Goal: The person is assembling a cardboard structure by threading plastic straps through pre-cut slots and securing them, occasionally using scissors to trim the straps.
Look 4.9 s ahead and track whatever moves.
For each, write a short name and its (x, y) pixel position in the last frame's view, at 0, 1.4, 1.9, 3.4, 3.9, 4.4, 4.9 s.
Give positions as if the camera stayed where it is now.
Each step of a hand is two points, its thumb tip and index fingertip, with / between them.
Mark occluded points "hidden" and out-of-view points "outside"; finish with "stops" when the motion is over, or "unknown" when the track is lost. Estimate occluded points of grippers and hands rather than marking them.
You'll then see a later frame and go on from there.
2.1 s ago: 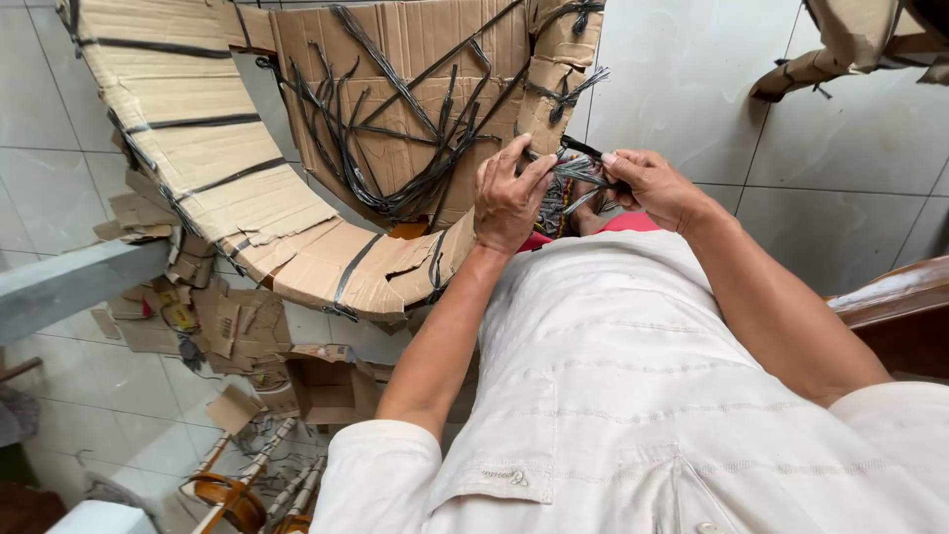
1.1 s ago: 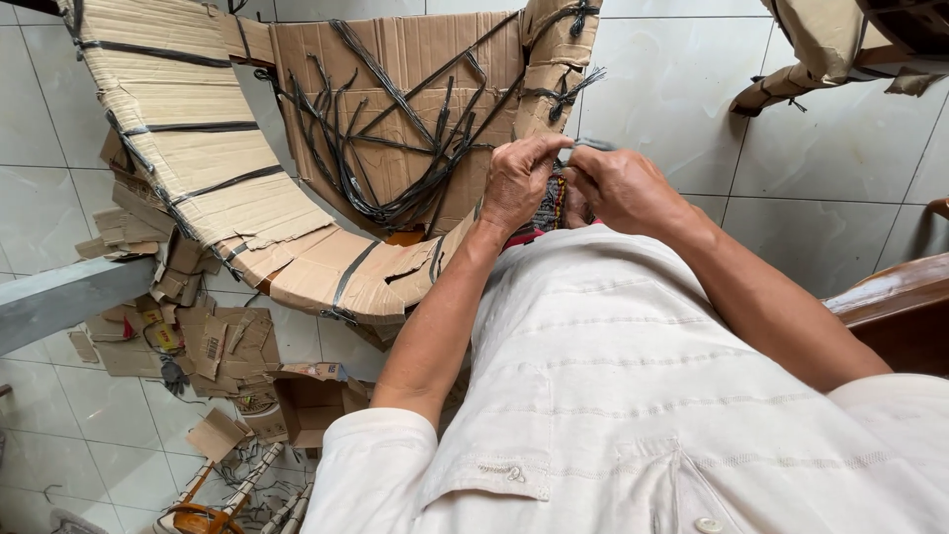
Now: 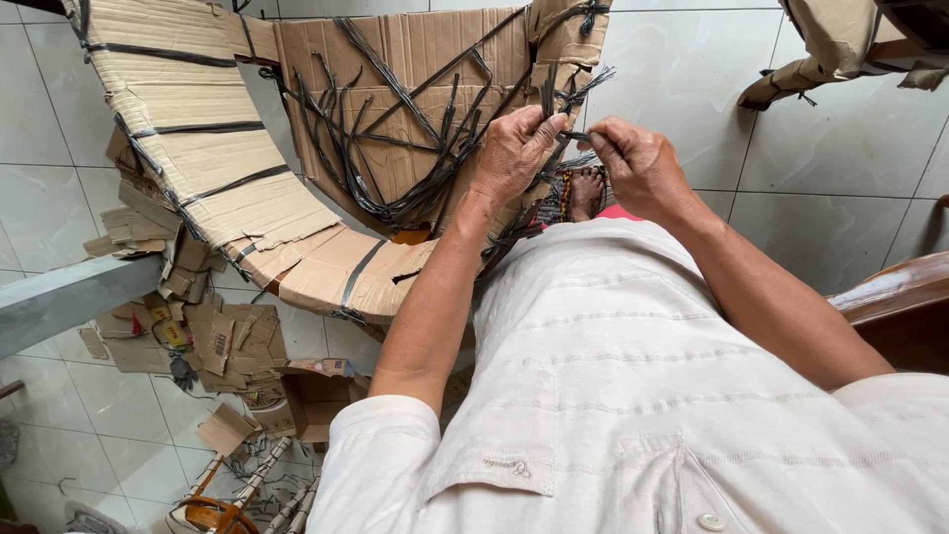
black plastic strap: (571, 135) (546, 152) (545, 151) (554, 159) (559, 155) (567, 139) (572, 144)
left hand: (560, 117)/(555, 134) (536, 124)/(535, 138) (550, 170)/(545, 195) (516, 147)/(496, 167) (508, 130)/(499, 161) (499, 119)/(516, 132) (552, 123)/(555, 132)
right hand: (592, 137)/(583, 142) (556, 159)/(555, 163) (561, 155)/(556, 157) (590, 162)/(591, 164) (595, 149)/(601, 158) (606, 150)/(612, 161) (608, 148)/(614, 161)

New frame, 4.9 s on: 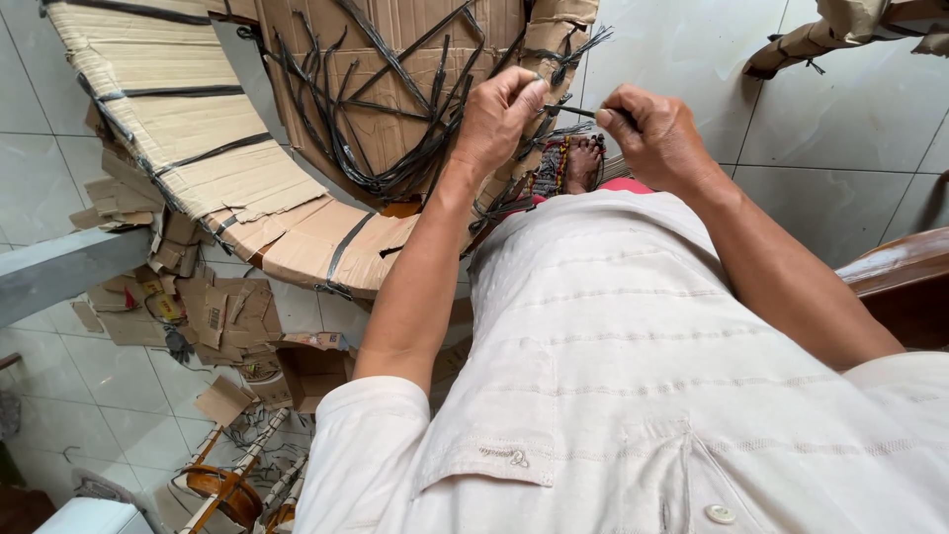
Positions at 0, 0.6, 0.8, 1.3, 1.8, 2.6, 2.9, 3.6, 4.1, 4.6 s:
black plastic strap: (564, 110) (563, 89) (548, 84) (554, 98) (544, 82) (550, 81) (546, 80) (544, 91) (542, 87) (546, 102)
left hand: (543, 87)/(545, 97) (556, 103)/(557, 103) (554, 101)/(553, 104) (551, 91)/(544, 106) (547, 87)/(551, 97) (543, 97)/(533, 71) (540, 99)/(533, 71) (531, 94)/(533, 88) (542, 101)/(543, 90) (515, 114)/(521, 116)
right hand: (601, 115)/(607, 128) (580, 80)/(556, 61) (556, 91)/(551, 86) (580, 96)/(581, 116) (551, 101)/(551, 91) (555, 86)/(561, 92) (551, 84)/(556, 79) (552, 97)/(548, 100) (550, 89)/(547, 101) (573, 76)/(586, 93)

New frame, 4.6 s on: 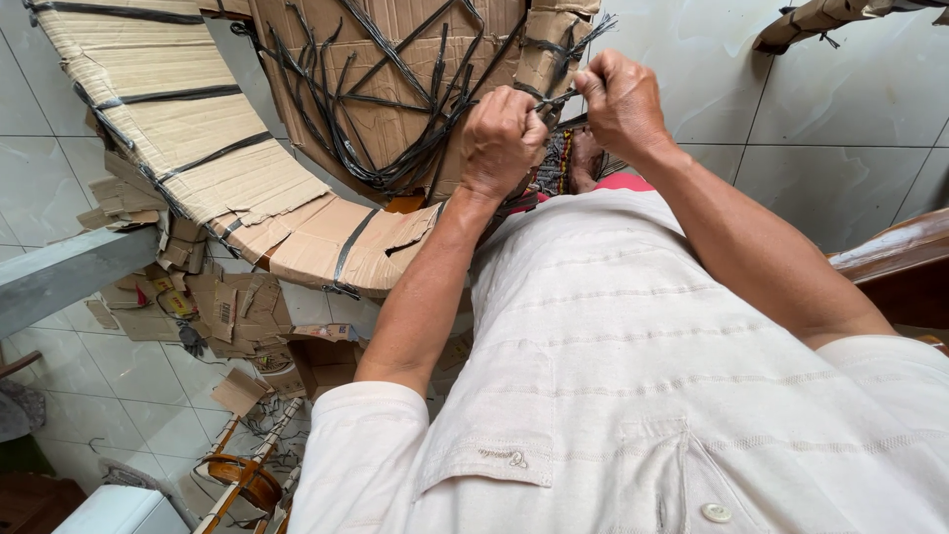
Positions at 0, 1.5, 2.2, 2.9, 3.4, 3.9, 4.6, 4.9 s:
black plastic strap: (552, 101) (527, 96) stops
black plastic strap: hidden hidden hidden hidden (472, 117) (382, 143) (430, 212) (484, 198)
left hand: (520, 115)/(526, 117) (399, 227)/(400, 233) (406, 224)/(406, 233) (393, 237)/(392, 239) (382, 242)/(380, 250) (391, 238)/(385, 243) (396, 235)/(390, 235) (413, 200)/(412, 189)
right hand: (578, 72)/(592, 90) (521, 51)/(518, 56) (523, 52)/(523, 54) (437, 89)/(446, 73) (470, 162)/(463, 147) (384, 146)/(386, 144) (478, 216)/(465, 219) (551, 219)/(535, 216)

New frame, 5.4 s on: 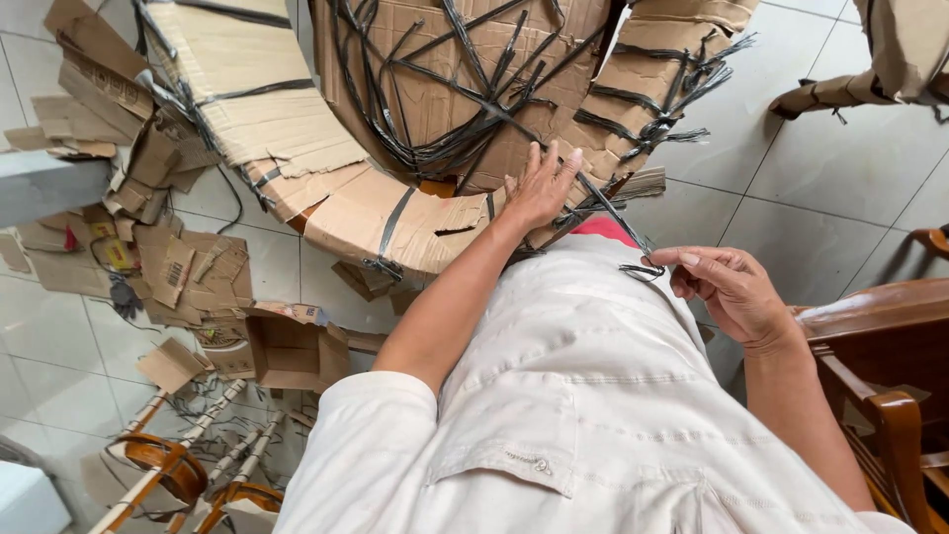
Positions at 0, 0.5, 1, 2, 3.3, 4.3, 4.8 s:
black plastic strap: (596, 194) (604, 198) (604, 195) (563, 144) (626, 170) (627, 157) (598, 168)
left hand: (576, 152)/(556, 138) (568, 148)/(550, 150) (605, 104)/(578, 145) (576, 130)/(589, 116) (575, 128)/(557, 150) (621, 169)/(590, 182) (604, 138)/(628, 140)
right hand: (684, 259)/(658, 259) (696, 261)/(672, 253) (690, 254)/(662, 257) (580, 203)/(576, 216) (686, 186)/(669, 198) (648, 130)/(636, 142) (608, 181)/(617, 163)

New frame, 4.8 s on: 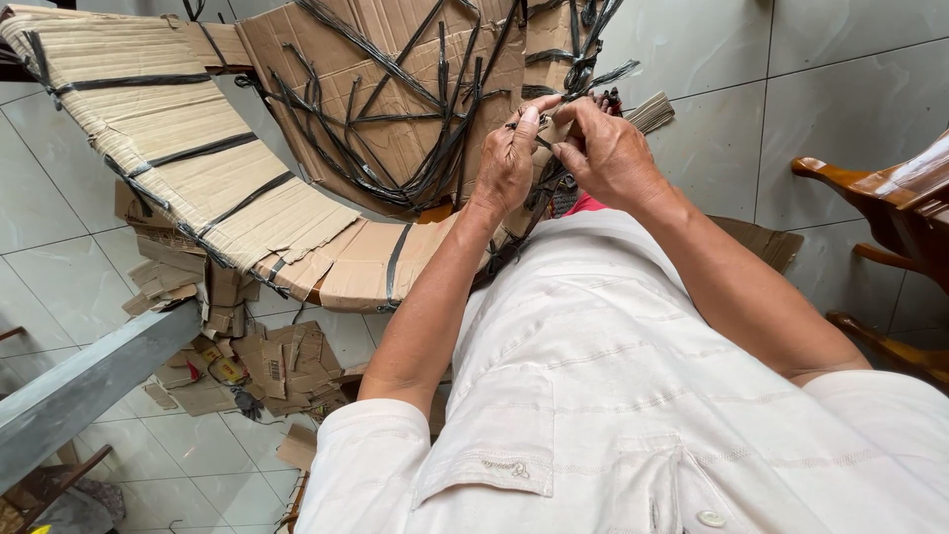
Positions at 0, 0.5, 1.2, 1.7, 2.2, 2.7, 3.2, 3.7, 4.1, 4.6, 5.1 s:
black plastic strap: (543, 141) (549, 140) (545, 133) (558, 128) (543, 150) (542, 143) (556, 150) (561, 153) (566, 150) (564, 149) (558, 167)
left hand: (529, 112)/(561, 101) (541, 125)/(561, 100) (523, 108)/(527, 66) (548, 138)/(555, 135) (549, 146)/(557, 139) (553, 149)/(532, 169) (555, 137)/(556, 163) (552, 133)/(560, 148) (560, 136)/(551, 154) (558, 135)/(543, 151) (557, 143)/(550, 163)
right hand: (560, 148)/(560, 127) (544, 153)/(551, 154) (541, 148)/(554, 157) (550, 129)/(550, 145) (549, 155)/(529, 135) (529, 125)/(522, 116) (564, 136)/(559, 137) (574, 153)/(570, 165) (578, 144)/(572, 159) (578, 141)/(584, 158) (565, 179)/(570, 185)

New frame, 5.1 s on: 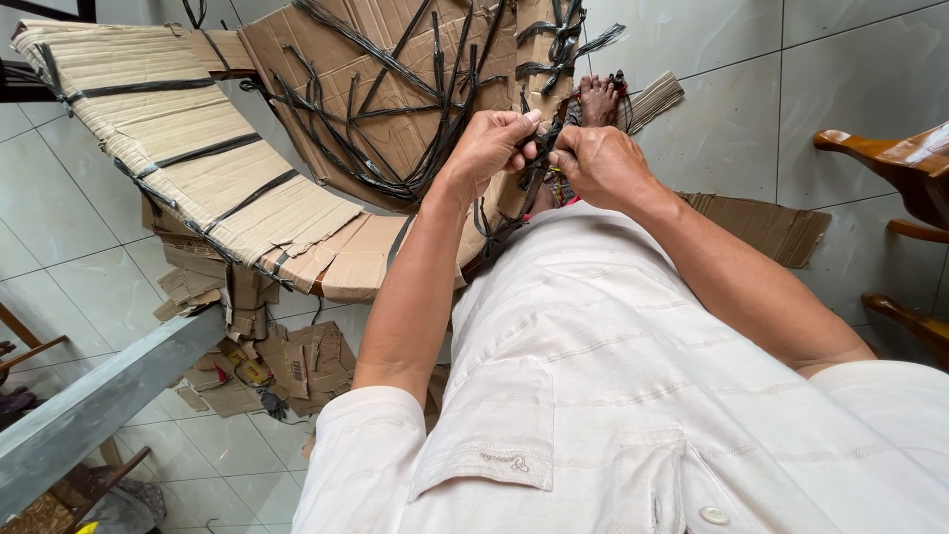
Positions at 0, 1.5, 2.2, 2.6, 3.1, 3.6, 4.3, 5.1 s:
black plastic strap: (546, 141) (544, 130) (546, 130) (546, 120) (534, 117) (539, 97) (517, 107) (546, 117)
left hand: (542, 115)/(536, 137) (543, 106)/(548, 122) (535, 97)/(543, 114) (543, 107)/(537, 135) (530, 98)/(522, 124) (518, 108)/(522, 110) (537, 121)/(536, 135) (536, 106)/(545, 119)
right hand: (555, 154)/(561, 161) (555, 144)/(557, 150) (557, 147)/(557, 159) (559, 105)/(562, 122) (540, 125)/(547, 124) (576, 78)/(580, 99) (518, 108)/(524, 106) (549, 99)/(549, 109)

